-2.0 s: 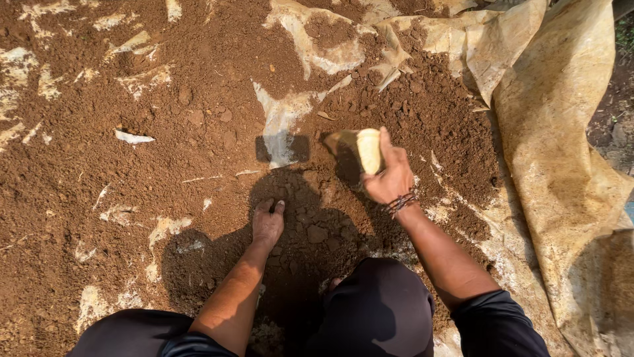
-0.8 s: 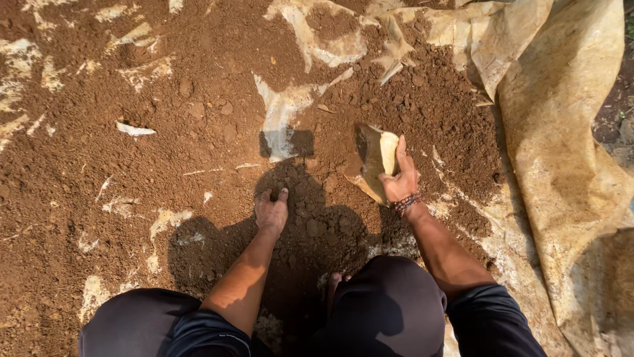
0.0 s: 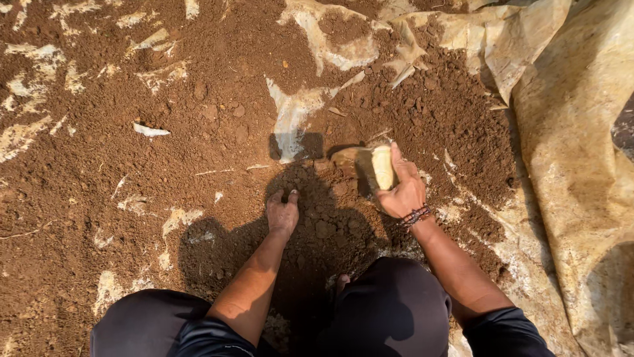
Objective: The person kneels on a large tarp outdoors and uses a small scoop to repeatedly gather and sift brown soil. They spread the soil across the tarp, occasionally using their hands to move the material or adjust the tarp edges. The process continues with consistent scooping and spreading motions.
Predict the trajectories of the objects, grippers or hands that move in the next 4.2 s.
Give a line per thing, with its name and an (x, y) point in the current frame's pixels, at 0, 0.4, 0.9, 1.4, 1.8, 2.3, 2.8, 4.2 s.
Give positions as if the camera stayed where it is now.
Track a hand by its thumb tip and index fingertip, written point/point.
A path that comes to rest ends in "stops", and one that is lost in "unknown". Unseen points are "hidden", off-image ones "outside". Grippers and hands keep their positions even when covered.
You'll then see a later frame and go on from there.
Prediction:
small cream plastic scoop: (372, 169) (382, 142) (366, 136) (325, 183) (313, 177) (416, 244) (358, 210) (398, 140)
left hand: (292, 195)/(278, 195) (295, 197)/(281, 193) (293, 196)/(276, 193) (287, 190)/(272, 189) (288, 192)/(274, 188) (295, 190)/(279, 177) (337, 199)/(328, 186) (290, 210)/(268, 201)
right hand: (384, 195)/(403, 148) (383, 157)/(407, 118) (380, 160)/(371, 110) (355, 199)/(324, 161) (336, 201)/(315, 160) (421, 262)/(458, 232) (355, 235)/(371, 208) (400, 146)/(440, 111)

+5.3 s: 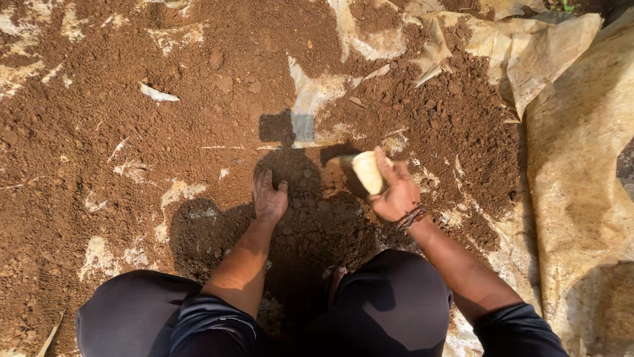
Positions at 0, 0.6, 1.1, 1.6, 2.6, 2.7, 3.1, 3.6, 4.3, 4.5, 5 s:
small cream plastic scoop: (363, 173) (369, 177) (381, 158) (391, 175) (378, 185) (418, 201) (469, 262) (428, 197) (405, 155) (349, 179) (401, 244)
left hand: (285, 182)/(267, 168) (302, 187)/(289, 173) (302, 186)/(289, 173) (306, 184)/(295, 172) (308, 183)/(297, 169) (306, 181)/(296, 168) (313, 177)/(302, 164) (316, 178)/(304, 166) (310, 186)/(293, 169) (308, 190)/(295, 172) (318, 184)/(313, 163)
right hand: (375, 193)/(380, 152) (369, 196)/(388, 155) (384, 157)/(393, 144) (393, 193)/(424, 161) (372, 213)/(401, 172) (411, 221)/(460, 200) (462, 274)/(492, 264) (422, 224)/(449, 188) (397, 183)/(416, 136) (360, 206)/(362, 159) (396, 246)/(424, 228)

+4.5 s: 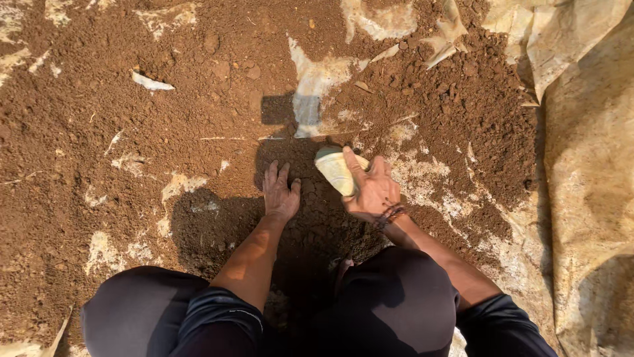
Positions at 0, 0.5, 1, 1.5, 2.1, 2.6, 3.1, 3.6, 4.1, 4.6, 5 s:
small cream plastic scoop: (338, 170) (391, 236) (350, 198) (374, 156) (350, 96) (254, 114) (349, 193) (318, 167) (336, 178) (356, 156) (317, 149)
left hand: (298, 180)/(286, 162) (308, 174)/(304, 153) (327, 179)/(324, 167) (272, 143)/(262, 130) (242, 132)/(226, 125) (182, 130)/(179, 132) (223, 165)/(219, 134) (238, 156)/(213, 132) (265, 174)/(276, 174) (258, 151)/(230, 132) (256, 136)/(243, 120)
right hand: (348, 197)/(351, 150) (386, 238)/(415, 221) (343, 211)/(354, 199) (398, 152)/(385, 153) (345, 106)/(381, 62) (273, 143)/(250, 94) (356, 191)/(379, 172) (320, 172)/(332, 164) (341, 195)/(352, 159) (351, 161)/(381, 148) (327, 179)/(336, 130)

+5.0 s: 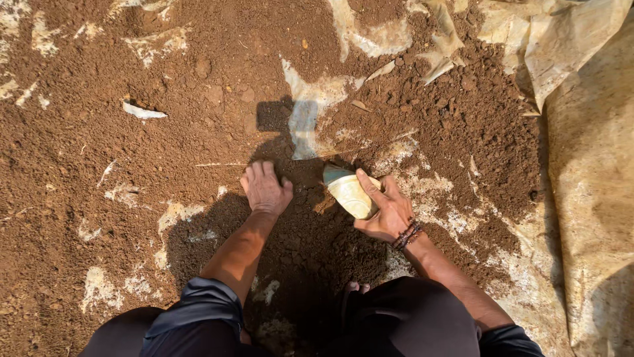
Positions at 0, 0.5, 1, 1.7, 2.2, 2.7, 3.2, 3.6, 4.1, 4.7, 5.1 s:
small cream plastic scoop: (350, 191) (393, 188) (324, 200) (339, 161) (314, 159) (341, 155) (327, 186) (344, 104) (353, 113) (384, 203) (331, 126)
dirty beige tarp: (309, 150) (336, 131) (362, 130) (375, 128) (380, 124) (386, 121) (383, 122) (379, 81) (397, 121) stops
left hand: (285, 179)/(272, 163) (303, 128)/(300, 133) (299, 111)/(304, 108) (297, 121)/(306, 114) (301, 117)/(313, 113) (301, 111)/(309, 104) (298, 108)/(311, 103) (297, 115)/(295, 114) (308, 161)/(300, 133) (309, 216)/(316, 209) (288, 182)/(275, 164)
right hand: (362, 222)/(370, 172) (389, 209)/(430, 175) (342, 225)/(321, 200) (356, 188)/(344, 142) (334, 183)/(313, 147) (363, 175)/(336, 156) (341, 203)/(314, 177) (364, 136)/(350, 86) (357, 101)/(351, 108) (392, 216)/(393, 182) (352, 149)/(339, 109)

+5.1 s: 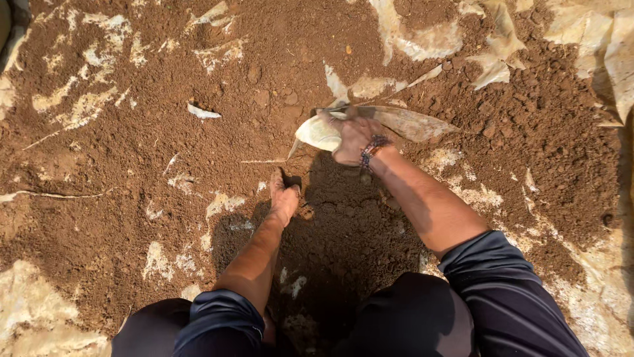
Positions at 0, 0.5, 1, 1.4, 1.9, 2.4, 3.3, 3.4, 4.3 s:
small cream plastic scoop: (320, 131) (324, 206) (447, 226) (406, 229) (407, 226) (458, 251) (359, 152) (331, 164) (422, 234)
left hand: (297, 190)/(285, 175) (316, 210)/(321, 190) (326, 200)/(324, 181) (348, 204)/(343, 193) (394, 218)/(387, 206) (327, 190)/(313, 186) (298, 209)/(283, 196) (300, 215)/(286, 199) (309, 215)/(299, 199)
right hand: (345, 151)/(327, 112) (357, 222)/(316, 193) (458, 250)/(490, 207) (412, 246)/(436, 216) (412, 248)/(418, 222) (462, 226)/(447, 210) (382, 181)/(371, 132) (360, 191)/(332, 148) (440, 250)/(446, 208)

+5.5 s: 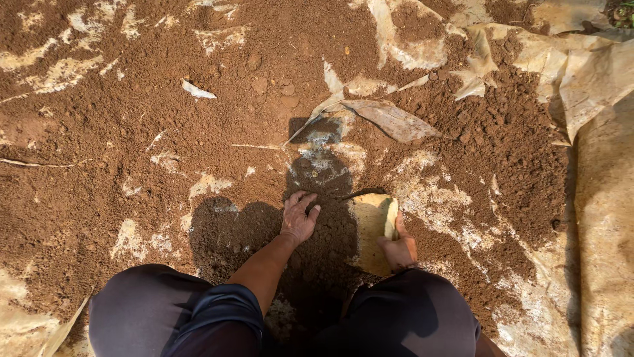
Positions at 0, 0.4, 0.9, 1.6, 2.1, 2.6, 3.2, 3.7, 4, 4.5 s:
small cream plastic scoop: (373, 228) (365, 215) (473, 6) (334, 180) (306, 210) (437, 289) (389, 275) (372, 234) (400, 236) (446, 72)
left hand: (319, 208)/(315, 196) (366, 228)/(360, 210) (286, 143)/(267, 129) (271, 163)/(272, 163) (276, 175)/(277, 163) (314, 191)/(315, 175) (324, 207)/(326, 186) (368, 239)/(361, 214) (352, 162)/(348, 138) (338, 105)/(327, 83)
right hand: (382, 241)/(394, 229) (369, 240)/(373, 224) outside/(485, 18) (349, 197)/(355, 149) (335, 236)/(305, 196) (453, 317)/(495, 287) (402, 288)/(435, 272) (374, 252)/(394, 239) (396, 248)/(399, 240) (445, 81)/(502, 68)

